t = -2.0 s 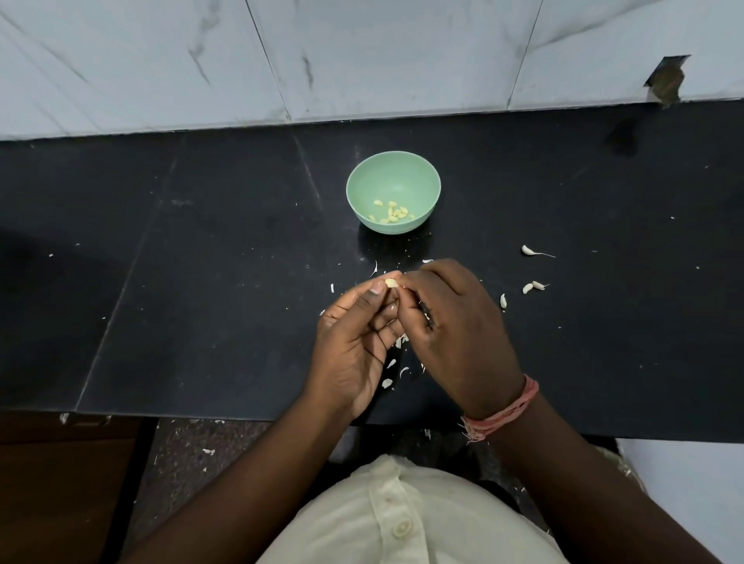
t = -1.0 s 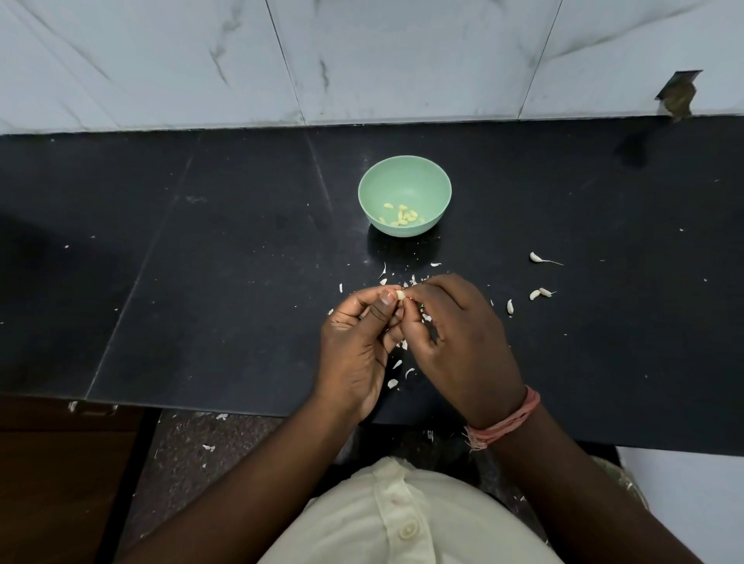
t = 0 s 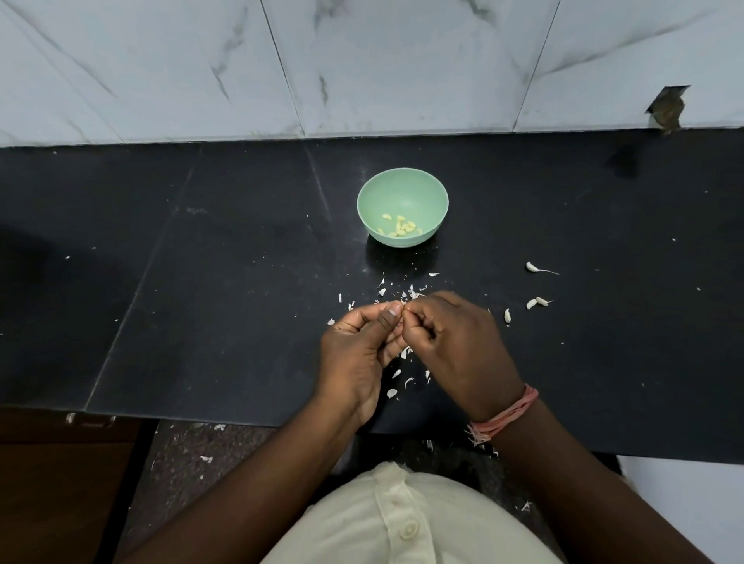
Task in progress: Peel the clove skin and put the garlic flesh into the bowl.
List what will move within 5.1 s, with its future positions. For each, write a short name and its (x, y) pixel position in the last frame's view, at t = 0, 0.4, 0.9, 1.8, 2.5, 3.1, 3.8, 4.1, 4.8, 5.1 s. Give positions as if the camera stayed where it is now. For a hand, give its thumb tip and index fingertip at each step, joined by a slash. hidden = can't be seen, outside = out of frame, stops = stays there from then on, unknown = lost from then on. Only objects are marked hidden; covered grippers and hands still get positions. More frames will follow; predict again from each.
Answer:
left hand: (397, 310)/(400, 310) (400, 304)/(404, 310) (403, 306)/(403, 311) (402, 309)/(408, 309) (395, 304)/(398, 300) (395, 303)/(399, 296) (393, 308)/(400, 306) (395, 306)/(401, 303) (402, 302)/(404, 289) (407, 298)/(409, 296)
right hand: (413, 315)/(416, 323) (415, 311)/(420, 321) (412, 309)/(417, 324) (413, 310)/(418, 323) (404, 314)/(400, 300) (411, 302)/(408, 310) (408, 306)/(415, 321) (406, 307)/(419, 320) (417, 304)/(418, 311) (416, 306)/(424, 311)

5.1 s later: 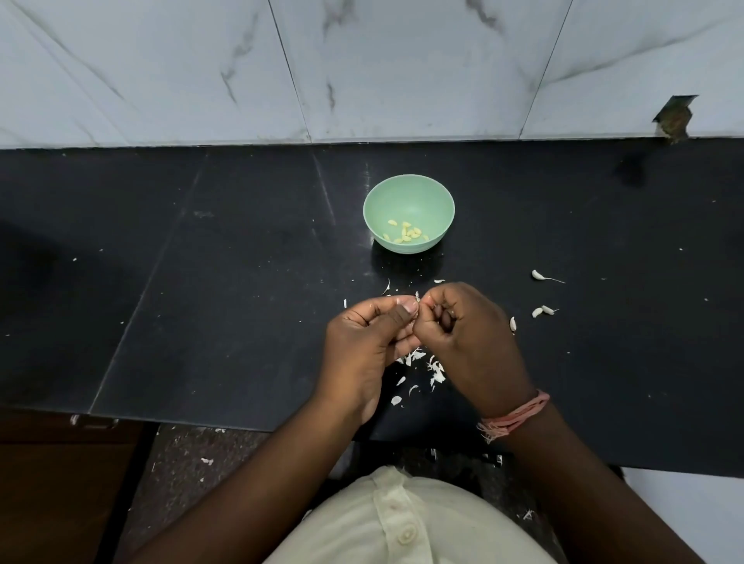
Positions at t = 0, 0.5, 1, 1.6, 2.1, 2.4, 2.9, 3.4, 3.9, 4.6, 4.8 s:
small garlic clove: (415, 306) (410, 311) (407, 311) (404, 307) stops
left hand: (414, 306)/(416, 304) (408, 310)/(415, 307) (402, 309)/(410, 301) (399, 306)/(396, 293) (400, 308)/(390, 294) (395, 306)/(386, 291) (400, 310)/(386, 293) (396, 308)/(391, 291) (392, 311)/(385, 294) (396, 313)/(389, 296) (396, 312)/(391, 292)
right hand: (423, 315)/(431, 319) (419, 314)/(426, 321) (418, 311)/(417, 318) (432, 296)/(430, 309) (434, 285)/(448, 317) (422, 302)/(411, 285) (410, 309)/(412, 311) (413, 314)/(412, 320) (406, 310)/(403, 307) (412, 313)/(412, 324) (413, 310)/(412, 316)

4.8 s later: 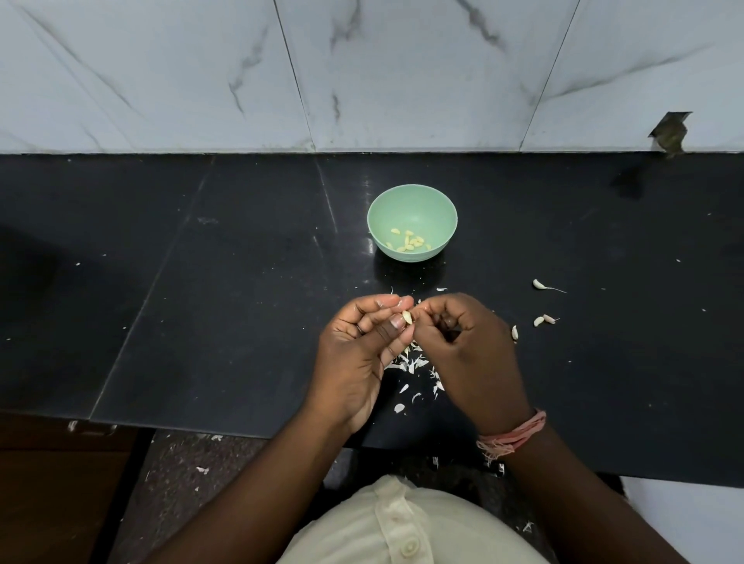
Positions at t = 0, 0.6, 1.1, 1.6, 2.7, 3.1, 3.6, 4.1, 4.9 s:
small garlic clove: (407, 316) (400, 314) (405, 317) (410, 311) (410, 307) (400, 296) (403, 283) (412, 278) (403, 259)
left hand: (402, 319)/(397, 300) (399, 323)/(386, 297) (404, 322)/(389, 289) (406, 318)/(391, 281) (410, 313)/(390, 275) (394, 300)/(386, 275) (396, 287)/(386, 261) (410, 281)/(398, 256) (400, 264)/(389, 250)
right hand: (418, 318)/(418, 324) (426, 305)/(421, 296) (411, 318)/(417, 286) (415, 315)/(421, 307) (418, 312)/(417, 303) (447, 313)/(434, 295) (417, 290)/(419, 264) (420, 284)/(422, 267) (437, 276)/(431, 260)

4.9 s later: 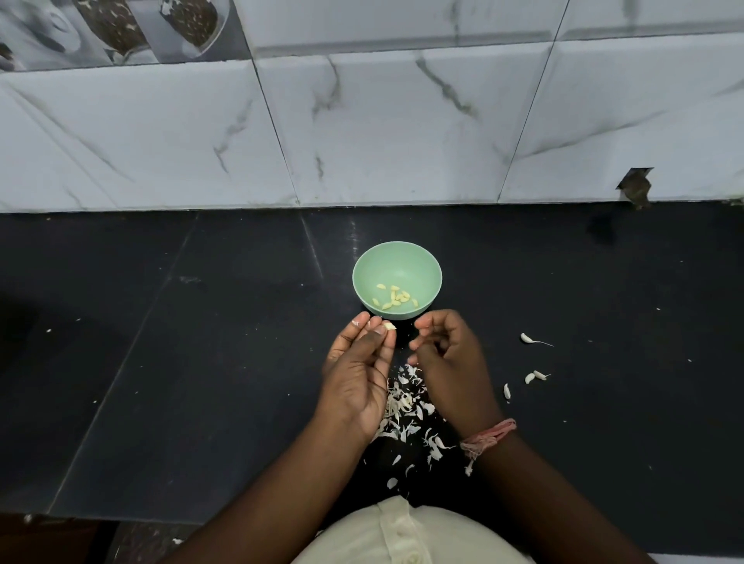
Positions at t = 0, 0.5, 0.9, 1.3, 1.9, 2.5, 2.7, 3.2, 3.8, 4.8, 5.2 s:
garlic clove with a long thin tip: (528, 340) (528, 340) (528, 340) (528, 340) (528, 340) (528, 340) (528, 340) (481, 360) (424, 385) (418, 373) (413, 381)
left hand: (387, 331)/(375, 317) (393, 327)/(381, 309) (392, 320)/(378, 307) (384, 307)/(365, 296) (355, 348)/(390, 352) (377, 332)/(428, 361) (392, 339)/(422, 347) (411, 373)/(432, 377) (416, 389)/(425, 382) (410, 385)/(420, 372) (414, 394)/(414, 381)
right hand: (425, 342)/(418, 326) (407, 328)/(412, 314) (410, 322)/(409, 311) (433, 335)/(430, 320) (414, 372)/(420, 347) (402, 400)/(389, 353) (477, 372)/(471, 359) (511, 357)/(495, 358) (439, 384)/(434, 394) (445, 384)/(432, 390) (426, 391)/(415, 390)

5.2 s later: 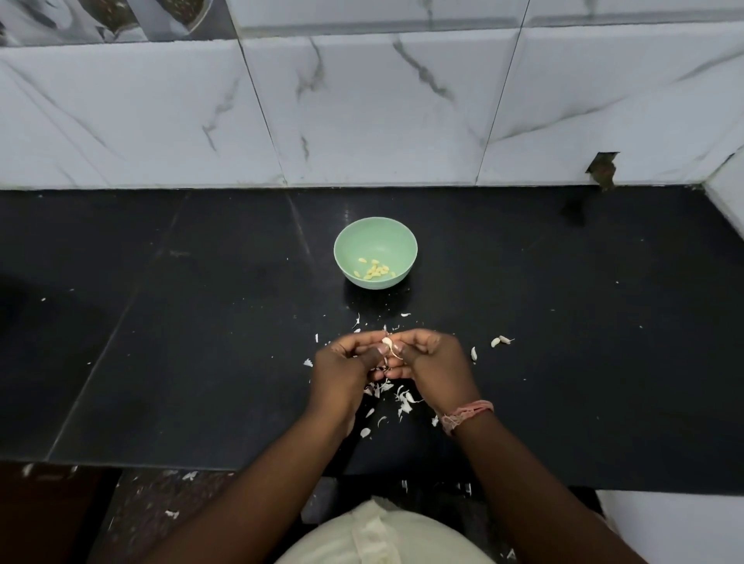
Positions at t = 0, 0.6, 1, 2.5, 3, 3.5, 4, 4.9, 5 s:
garlic clove with a long thin tip: (387, 343) (381, 338) (383, 344) (390, 331) (392, 339) (393, 336) (395, 332) (390, 312) (392, 313)
left hand: (385, 350)/(385, 339) (380, 346)/(378, 334) (382, 348)/(383, 339) (383, 336)/(384, 329) (383, 338)/(386, 329) (386, 335)/(387, 322) (390, 329)/(391, 318) (385, 315)/(385, 302) (389, 315)/(388, 302)
right hand: (397, 348)/(386, 346) (393, 341)/(383, 341) (391, 341)/(384, 346) (399, 332)/(395, 334) (396, 337)/(393, 347) (400, 338)/(391, 346) (399, 337)/(388, 340) (399, 311)/(393, 319) (399, 313)/(397, 321)

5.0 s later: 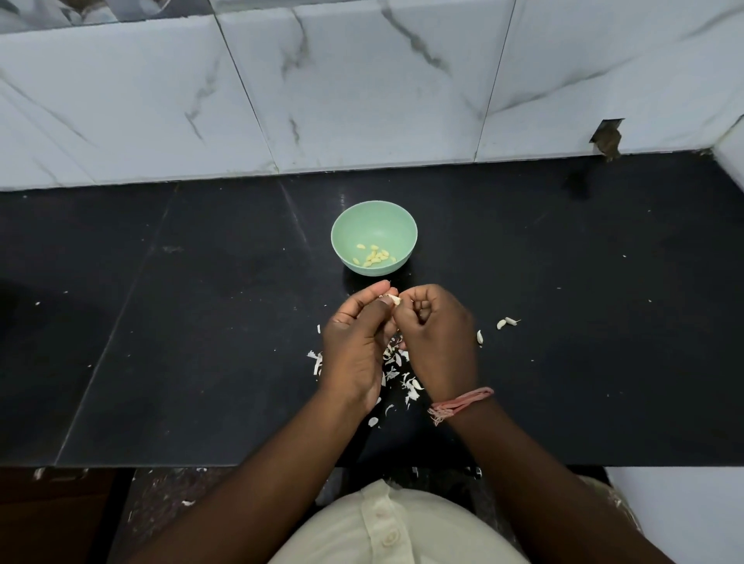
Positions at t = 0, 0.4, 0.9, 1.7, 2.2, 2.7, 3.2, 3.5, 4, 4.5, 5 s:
garlic clove with a long thin tip: (394, 300) (390, 311) (385, 343) (384, 340) (390, 338) (384, 343) (383, 340) (383, 337) (386, 336) (395, 340) (409, 348)
left hand: (392, 303)/(389, 289) (385, 309)/(393, 311) (384, 351)/(388, 345) (379, 344)/(386, 336) (393, 345)/(395, 329) (382, 347)/(393, 335) (379, 345)/(384, 338) (380, 343)/(385, 334) (384, 343)/(385, 329) (396, 345)/(395, 334) (406, 358)/(408, 349)
right hand: (401, 301)/(400, 308) (394, 311)/(395, 315) (392, 348)/(391, 352) (392, 343)/(390, 341) (394, 345)/(394, 341) (407, 334)/(397, 326) (394, 345)/(389, 337) (392, 340)/(388, 337) (391, 340)/(389, 335) (398, 343)/(391, 343) (416, 355)/(406, 354)

